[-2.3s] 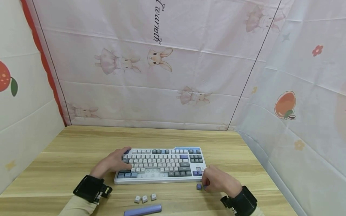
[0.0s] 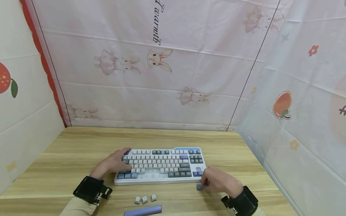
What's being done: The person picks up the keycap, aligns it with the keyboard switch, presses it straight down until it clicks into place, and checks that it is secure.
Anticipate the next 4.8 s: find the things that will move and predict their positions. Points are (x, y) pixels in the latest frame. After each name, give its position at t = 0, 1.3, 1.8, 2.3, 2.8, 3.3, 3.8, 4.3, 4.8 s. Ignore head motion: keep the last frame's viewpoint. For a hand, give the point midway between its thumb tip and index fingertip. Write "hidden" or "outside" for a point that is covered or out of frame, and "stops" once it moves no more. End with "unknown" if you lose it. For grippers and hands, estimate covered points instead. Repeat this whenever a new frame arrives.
small purple keycap: (206, 185) (207, 180) (207, 180) (207, 178) (207, 176) (206, 174) stops
right hand: (202, 189) (201, 184) (202, 182) (202, 180) (203, 177) (202, 174) stops

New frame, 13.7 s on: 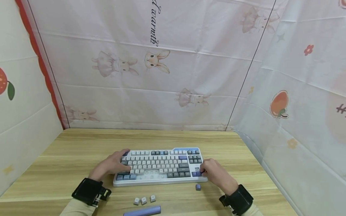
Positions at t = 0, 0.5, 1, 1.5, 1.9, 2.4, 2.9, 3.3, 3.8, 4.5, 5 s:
right hand: (199, 173) (199, 173) (200, 174) (199, 173) (199, 174) (197, 182) (195, 186) stops

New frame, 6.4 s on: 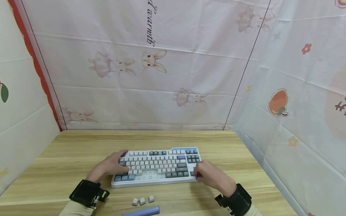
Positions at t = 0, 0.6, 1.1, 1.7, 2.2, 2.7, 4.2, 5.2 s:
small purple keycap: (198, 176) (199, 174) (199, 173) (199, 171) (199, 170) (198, 170) (199, 166) (199, 165)
right hand: (192, 178) (193, 176) (192, 175) (193, 173) (192, 172) (192, 171) (193, 168) (192, 168)

